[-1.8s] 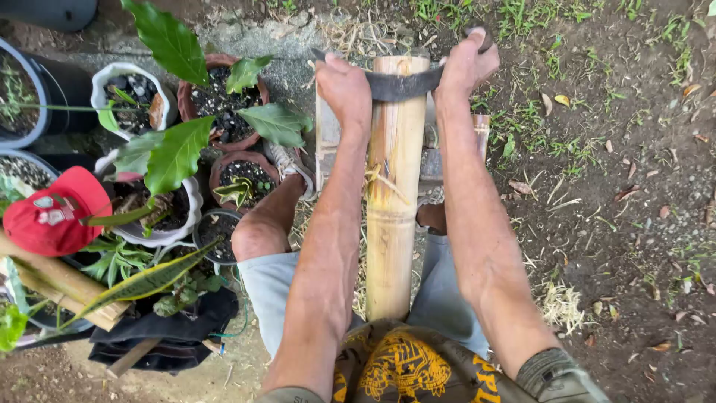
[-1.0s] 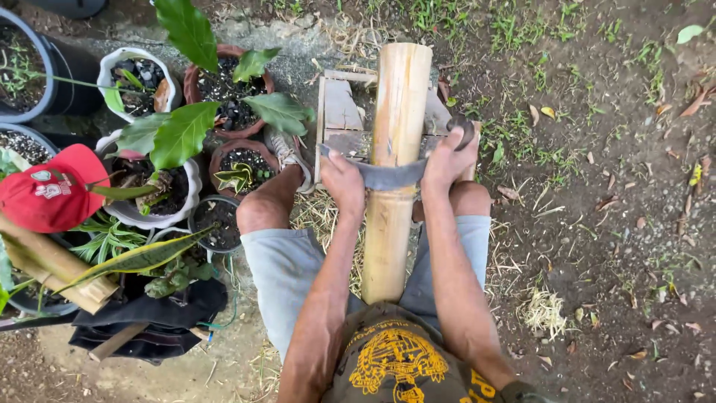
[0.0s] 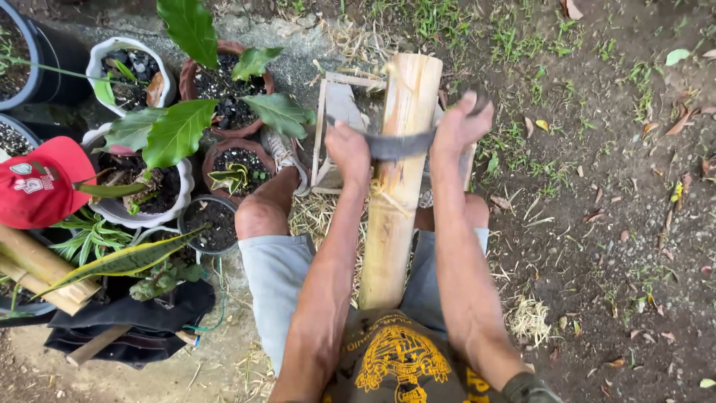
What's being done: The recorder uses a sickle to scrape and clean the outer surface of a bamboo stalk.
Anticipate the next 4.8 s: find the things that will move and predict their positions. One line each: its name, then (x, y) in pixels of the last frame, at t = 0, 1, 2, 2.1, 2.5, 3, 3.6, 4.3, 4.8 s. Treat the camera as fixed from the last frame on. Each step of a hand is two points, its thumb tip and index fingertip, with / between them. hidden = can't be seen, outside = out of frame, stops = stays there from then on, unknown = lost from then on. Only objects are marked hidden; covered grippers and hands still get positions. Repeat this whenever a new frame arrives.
curved metal sickle: (403, 147) (416, 107) (424, 82) (426, 74) (415, 124) (405, 278) (406, 315) (411, 236) (420, 188)
thick scraped bamboo stalk: (397, 182) (397, 182) (397, 182) (397, 182) (397, 182) (397, 182) (397, 182) (397, 182) (402, 209)
left hand: (339, 119)/(352, 131) (352, 72)/(361, 87) (367, 29)/(371, 42) (365, 25)/(373, 39) (357, 84)/(368, 98) (351, 259)/(359, 268) (355, 296)/(360, 298) (346, 231)/(354, 237) (407, 283)/(398, 246)
right hand: (472, 93)/(470, 93) (491, 61)/(483, 66) (495, 41)/(487, 41) (497, 34)/(488, 37) (492, 82)/(483, 83) (480, 231)/(475, 224) (467, 281)/(465, 276) (482, 211)/(480, 211) (498, 144)/(498, 144)

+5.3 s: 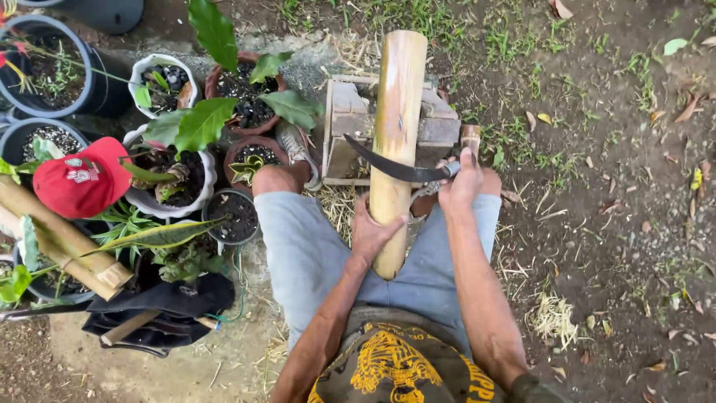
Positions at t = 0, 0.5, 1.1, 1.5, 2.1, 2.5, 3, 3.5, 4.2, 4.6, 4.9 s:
curved metal sickle: (409, 174) (420, 200) (417, 149) (422, 80) (422, 131) (420, 133) (419, 86) (411, 144) (407, 142) (407, 146) (409, 159)
left hand: (405, 221)/(378, 198) (396, 210)/(396, 200) (399, 143)/(399, 138) (400, 83)/(395, 78) (397, 126)/(394, 121) (393, 131)/(389, 124) (394, 92)/(389, 82) (385, 152)/(381, 142) (382, 139)/(376, 131) (381, 154)/(375, 148) (384, 165)/(377, 160)
right hand: (469, 149)/(465, 151) (458, 179)/(454, 184) (419, 159)/(431, 152) (425, 92)/(439, 86) (422, 141)/(436, 138) (427, 141)/(441, 127) (428, 100)/(443, 85) (421, 157)/(435, 145) (416, 156)/(431, 138) (417, 158)/(429, 139) (420, 172)/(427, 154)

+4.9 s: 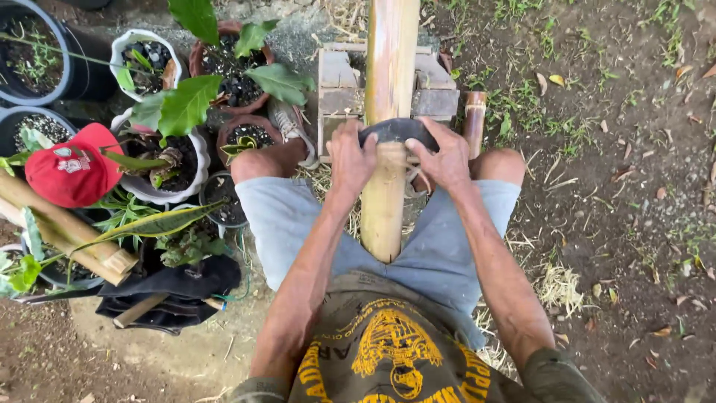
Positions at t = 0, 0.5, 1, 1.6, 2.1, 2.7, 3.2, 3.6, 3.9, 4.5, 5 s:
curved metal sickle: (398, 129) (403, 44) (401, 99) (399, 91) (402, 127) (398, 40) (394, 79) (395, 135) (404, 109) (411, 44) (411, 113)
left hand: (372, 137)/(365, 132) (378, 49)/(369, 41) (375, 102)/(365, 95) (372, 99)/(360, 92) (375, 134)/(366, 129) (368, 52)/(358, 52) (365, 88)/(354, 87) (365, 145)/(358, 140) (371, 116)/(365, 112) (385, 46)/(381, 45) (378, 118)/(374, 118)
right hand: (410, 142)/(417, 121) (419, 64)/(434, 43) (412, 113)/(428, 97) (410, 105)/(422, 87) (415, 135)/(428, 120) (410, 51)/(427, 40) (406, 88)/(421, 77) (408, 145)/(424, 135) (422, 118)/(443, 111) (419, 58)/(444, 58) (416, 126)/(442, 126)

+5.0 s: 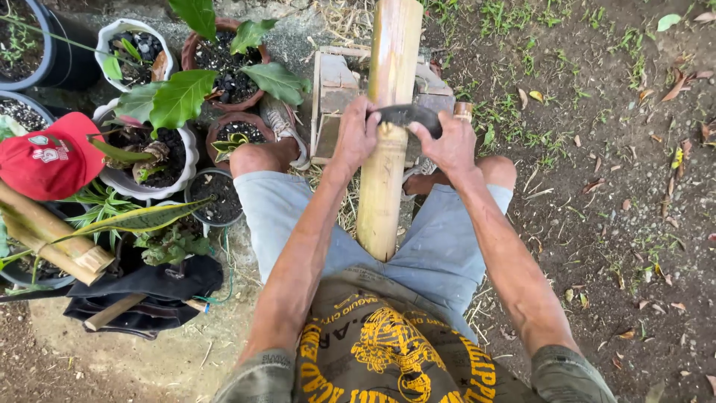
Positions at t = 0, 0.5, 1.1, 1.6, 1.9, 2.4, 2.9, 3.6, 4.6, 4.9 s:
curved metal sickle: (407, 114) (407, 80) (405, 56) (395, 129) (397, 81) (397, 30) (393, 108) (398, 29) (392, 112) (397, 45)
left hand: (374, 117)/(370, 116) (374, 85)/(372, 84) (375, 57)/(368, 54) (363, 138)/(359, 133) (367, 91)/(359, 90) (372, 42)/(363, 40) (362, 119)/(354, 115) (369, 41)/(364, 40) (364, 124)/(356, 123) (369, 55)/(360, 53)
right hand: (412, 127)/(436, 130) (413, 94)/(437, 86) (411, 65)/(434, 63) (401, 140)/(423, 130) (400, 92)/(425, 81) (404, 43)/(429, 37) (398, 120)/(421, 112) (405, 41)/(433, 34) (397, 123)/(420, 113) (403, 58)/(430, 49)

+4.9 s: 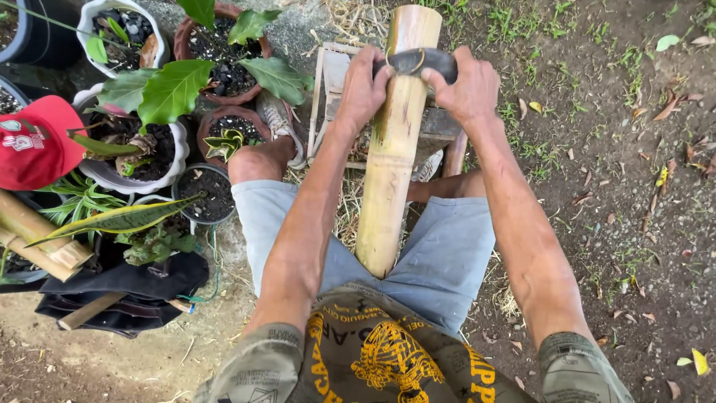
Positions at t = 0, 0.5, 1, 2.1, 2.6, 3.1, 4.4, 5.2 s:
curved metal sickle: (420, 60) (409, 104) (413, 123) (419, 88) (429, 69) (433, 49) (424, 70) (414, 102)
left hand: (388, 68)/(379, 65) (378, 112)/(370, 109) (356, 168)/(354, 159) (408, 138)/(389, 105) (397, 67)/(387, 66) (400, 48)/(390, 40) (383, 74)/(377, 66) (375, 108)/(369, 92)
right hand: (425, 75)/(452, 67) (414, 115)/(439, 111) (421, 137)/(444, 130) (439, 103)/(449, 102) (439, 80)/(457, 69) (442, 67)/(455, 57) (439, 85)/(448, 75) (431, 117)/(447, 108)

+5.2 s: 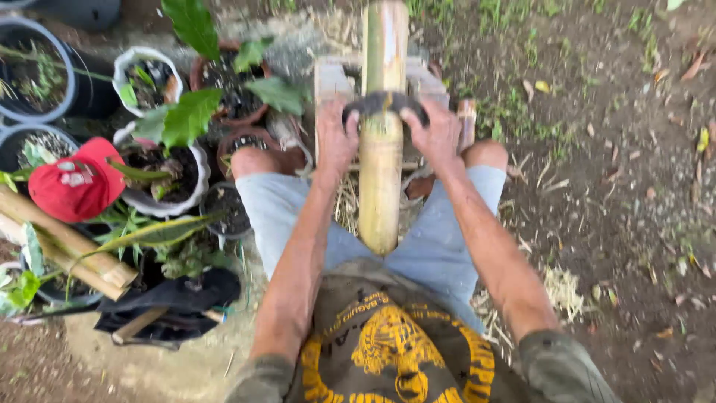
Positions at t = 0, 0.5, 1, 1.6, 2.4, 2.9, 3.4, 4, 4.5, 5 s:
curved metal sickle: (386, 102) (389, 111) (381, 49) (386, 142) (390, 54) (393, 134) (385, 65) (384, 84) (385, 112) (386, 42)
left hand: (354, 114)/(345, 102) (356, 122)/(350, 112) (351, 68)/(345, 55) (353, 156)/(348, 147) (362, 66)/(355, 57) (361, 146)/(353, 135) (355, 80)/(348, 70) (357, 96)/(347, 85) (356, 125)/(348, 112) (358, 61)/(349, 48)
right hand: (403, 113)/(417, 101) (407, 119)/(418, 105) (401, 60)/(416, 49) (405, 147)/(415, 139) (409, 69)/(420, 62) (410, 144)/(420, 136) (405, 74)/(418, 66) (403, 93)/(415, 83) (403, 119)/(420, 108) (405, 54)/(421, 46)

